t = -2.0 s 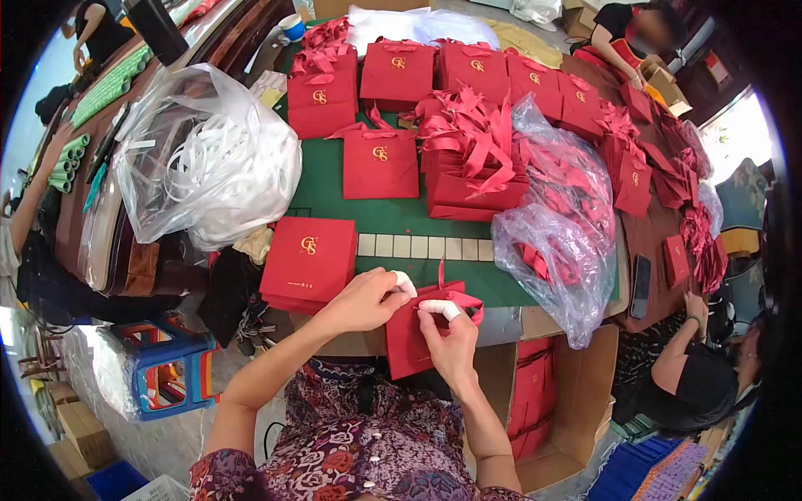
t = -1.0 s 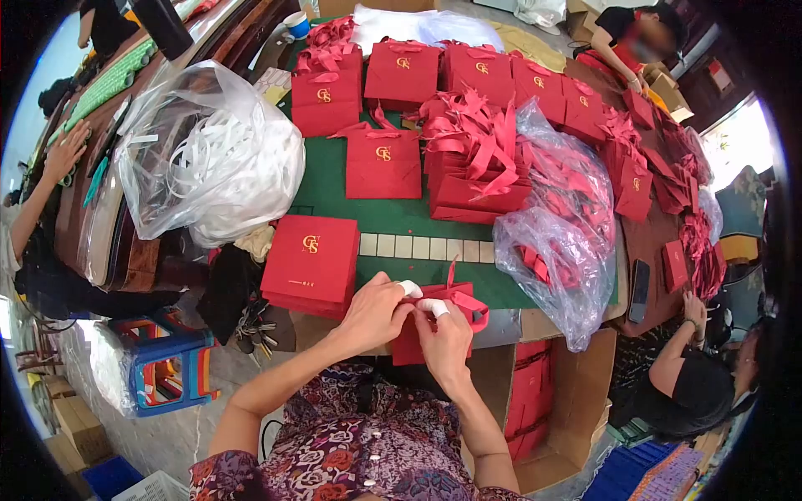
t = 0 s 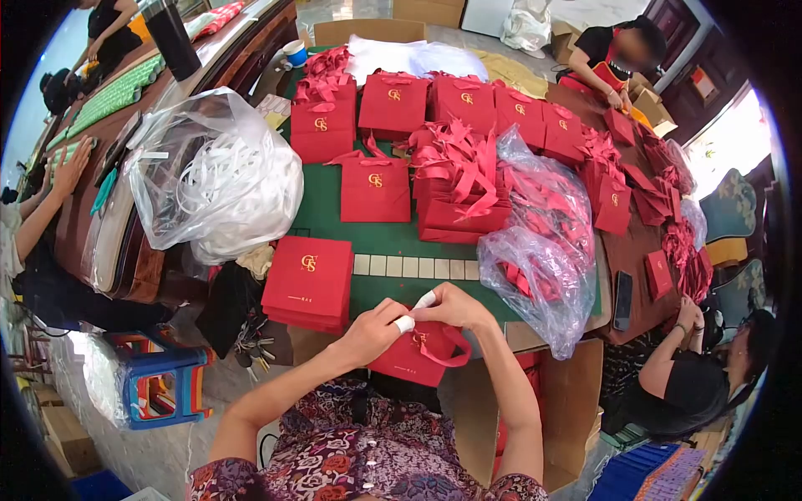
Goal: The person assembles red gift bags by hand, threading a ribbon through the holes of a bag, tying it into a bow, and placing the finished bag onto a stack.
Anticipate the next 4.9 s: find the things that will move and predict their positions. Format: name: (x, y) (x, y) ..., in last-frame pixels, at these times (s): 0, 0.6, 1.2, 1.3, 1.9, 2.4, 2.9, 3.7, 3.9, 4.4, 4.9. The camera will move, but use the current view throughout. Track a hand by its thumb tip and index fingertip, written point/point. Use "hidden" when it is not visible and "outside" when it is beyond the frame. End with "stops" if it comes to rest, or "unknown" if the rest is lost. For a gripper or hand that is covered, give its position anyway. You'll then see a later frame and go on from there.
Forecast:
red paper gift bag: (415, 349) (423, 346) (420, 343) (420, 343) (418, 343) (434, 323) (417, 343) (403, 328) (400, 325) stops
red ribbon: (449, 351) (432, 327) (430, 327) (431, 327) (430, 328) (454, 307) (456, 292) (409, 278) stops
red ribbon: hidden hidden hidden hidden hidden hidden hidden hidden hidden (520, 281) (487, 323)
left hand: (407, 331)/(405, 326) (408, 304)/(400, 291) (419, 295)/(413, 289) (420, 294)/(414, 289) (425, 294)/(419, 292) (423, 334)/(410, 294) (399, 364)/(389, 327) (429, 377)/(443, 336) (430, 373)/(440, 331) (435, 365)/(444, 341) (454, 360)/(467, 341)
right hand: (413, 319)/(414, 321) (433, 286)/(439, 287) (430, 291)/(427, 285) (431, 290)/(427, 285) (432, 289)/(428, 288) (471, 276)/(466, 280) (479, 265)/(474, 264) (514, 309)/(524, 299) (530, 306)/(536, 300) (526, 298)/(531, 291) (465, 360)/(465, 350)

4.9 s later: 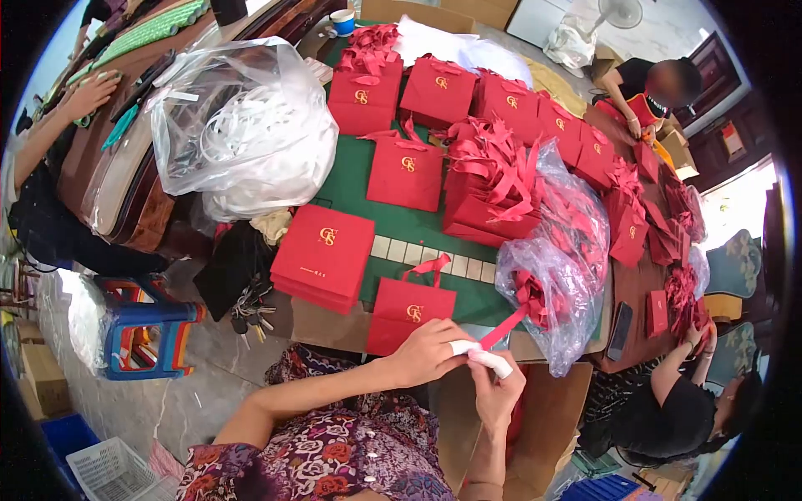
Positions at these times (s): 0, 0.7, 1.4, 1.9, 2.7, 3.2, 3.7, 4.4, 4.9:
red paper gift bag: (409, 316) (428, 318) (416, 333) (419, 337) (420, 347) (419, 341) (411, 332) (407, 331) (407, 338)
red ribbon: (429, 267) (433, 262) (437, 268) (434, 270) (426, 281) (425, 291) (417, 272) (416, 275) (423, 279)
red ribbon: (501, 329) (437, 344) (443, 314) (444, 312) (447, 345) (443, 345) (426, 345) (419, 340) (416, 343)
left hand: (461, 360)/(479, 344) (422, 314)/(425, 289) (418, 304)/(425, 294) (419, 308)/(427, 299) (431, 331)/(434, 319) (425, 330)/(432, 325) (419, 308)/(421, 298) (382, 312)/(393, 284) (395, 316)/(399, 303)
right hand: (473, 362)/(476, 352) (462, 325)/(460, 317) (437, 307)/(442, 303) (438, 311)/(445, 305) (447, 312)/(446, 307) (436, 322)/(432, 316) (471, 304)/(475, 305) (439, 318)/(441, 311) (418, 317)/(421, 310)

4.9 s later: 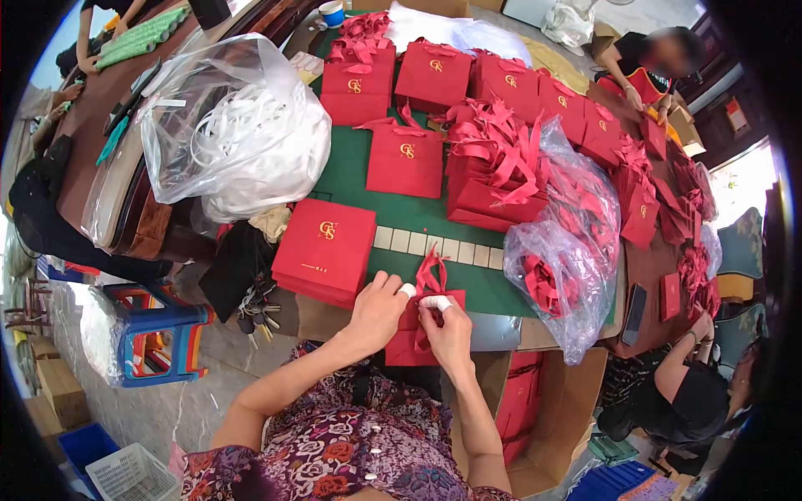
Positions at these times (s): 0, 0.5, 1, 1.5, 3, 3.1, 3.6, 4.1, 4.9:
red paper gift bag: (415, 331) (420, 336) (423, 332) (439, 310) (427, 332) stops
red ribbon: (427, 269) (426, 271) (429, 272) (432, 266) (434, 264) (436, 275) (436, 259) (434, 267) (440, 257)
red ribbon: (424, 336) (433, 342) (434, 334) (434, 317) (421, 322) (440, 297) (442, 315) stops
left hand: (401, 308)/(404, 295) (411, 299)/(415, 294) (416, 307)/(420, 299) (413, 308)/(425, 295) (425, 308)/(428, 296) (425, 317)/(429, 305) (435, 275)/(428, 252) (426, 274)/(423, 257) (441, 285)/(442, 271)
right hand: (424, 308)/(427, 301) (428, 317)/(431, 309) (429, 316)/(432, 311) (427, 310)/(434, 308) (434, 288)/(434, 291) (459, 261)/(453, 265) (449, 282)/(454, 280) (464, 281)/(470, 276) (454, 276)/(455, 271)

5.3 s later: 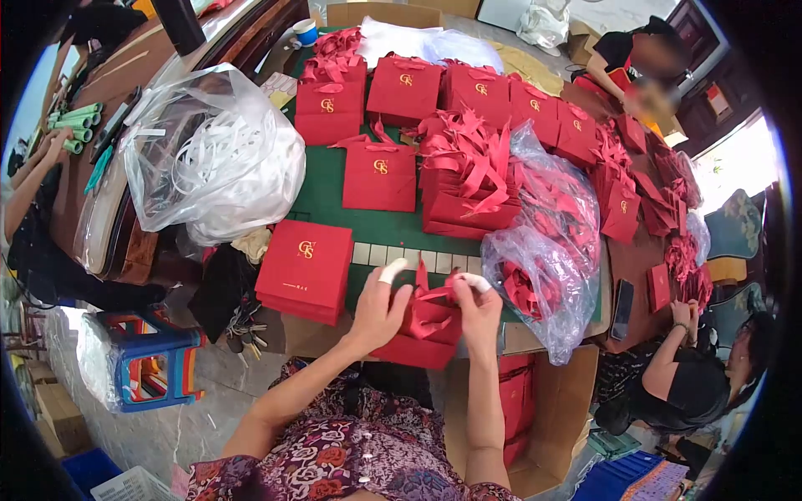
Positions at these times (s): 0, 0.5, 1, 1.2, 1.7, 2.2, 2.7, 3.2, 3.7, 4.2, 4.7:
red paper gift bag: (419, 332) (417, 347) (377, 250) (366, 160) (381, 175) stops
red paper gift bag: (305, 263) (305, 263) (305, 263) (305, 263) (305, 263) (300, 274) (401, 302) (396, 310) (392, 298) (401, 304) (403, 303)
red ribbon: (421, 276) (450, 294) hidden hidden hidden hidden hidden hidden hidden hidden hidden
red ribbon: (432, 306) (440, 288) (377, 193) (358, 105) (388, 129) stops
red ribbon: hidden hidden hidden hidden hidden hidden hidden (515, 280) (436, 304) (423, 307) (425, 318)
left hand: (406, 288)/(401, 265) (395, 350)/(392, 309) (356, 255)/(349, 213) (348, 168)/(336, 138) (363, 176)/(342, 147) (321, 236)/(320, 208) (389, 337)/(405, 312) (376, 347)/(395, 327) (406, 319)/(408, 304) (401, 292)/(403, 275) (401, 295)/(401, 271)
right hand: (458, 279)/(454, 277) (466, 251)/(463, 250) (453, 284)/(451, 275) (427, 304)/(425, 294) (397, 306)/(400, 293) (340, 307)/(335, 289) (432, 337)/(436, 324) (500, 293)/(508, 290) (412, 343)/(416, 335) (462, 282)/(469, 297) (444, 288)/(449, 286)

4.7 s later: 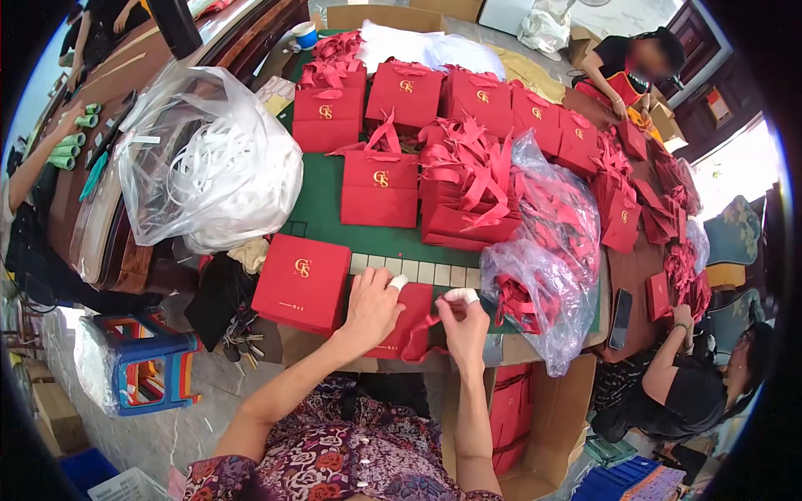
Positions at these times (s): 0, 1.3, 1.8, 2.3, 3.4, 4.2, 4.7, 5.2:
red paper gift bag: (401, 319) (383, 346) (389, 372) (401, 386) (384, 364) (379, 365) stops
red ribbon: (422, 331) (419, 345) (427, 354) (435, 369) (418, 333) (421, 305) (425, 307) (429, 304)
left hand: (398, 307)/(399, 284) (412, 312)/(412, 300) (423, 326)/(421, 313) (421, 337)/(424, 330) (368, 316)/(371, 304) (380, 319)/(384, 315) (391, 320)/(395, 315) (399, 329)/(395, 314)
right hand: (442, 300)/(447, 299) (425, 312)/(428, 304) (437, 311)/(436, 305) (430, 323)/(424, 319) (444, 332)/(446, 327) (398, 329)/(403, 323) (405, 330)/(410, 325) (408, 334)/(411, 320)

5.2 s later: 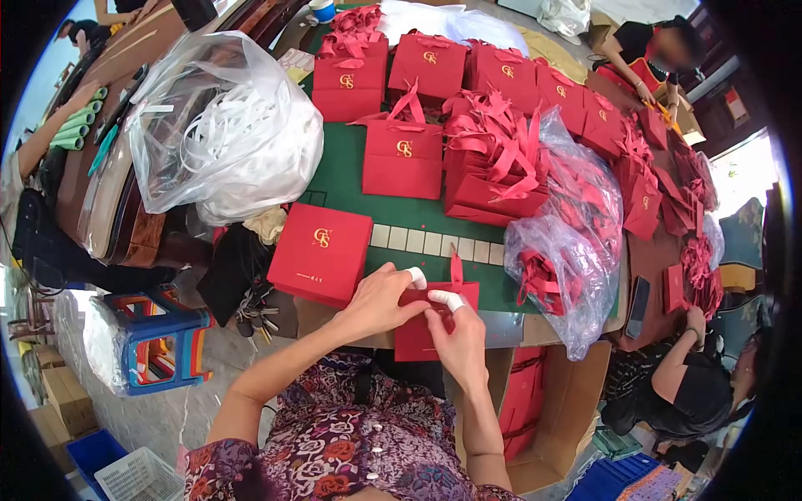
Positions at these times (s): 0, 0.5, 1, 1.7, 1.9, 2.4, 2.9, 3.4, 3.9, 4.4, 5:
red paper gift bag: (424, 326) (428, 332) (432, 333) (434, 331) (427, 332) (423, 337) (419, 334) (417, 332) (422, 332) (441, 322) (425, 321)
red ribbon: (454, 278) (443, 333) (444, 332) (450, 332) (446, 330) (443, 294) (439, 308) (439, 311) (440, 316) (468, 282) (456, 265)
left hand: (421, 303)/(418, 287) (427, 311)/(428, 298) (428, 314)/(426, 300) (435, 312)/(433, 290) (433, 308)/(430, 290) (424, 304)/(423, 294) (432, 271)/(425, 255) (444, 270)/(435, 265) (448, 276)/(444, 268) (428, 326)/(424, 279) (413, 326)/(408, 290)
right hand: (432, 308)/(435, 294) (440, 289)/(440, 286) (434, 300)/(433, 302) (440, 295)/(436, 297) (438, 290)/(433, 294) (448, 258)/(448, 260) (456, 271)/(469, 271) (462, 270)/(462, 262) (462, 271)/(457, 269) (494, 248)/(488, 247) (490, 255)/(492, 247)

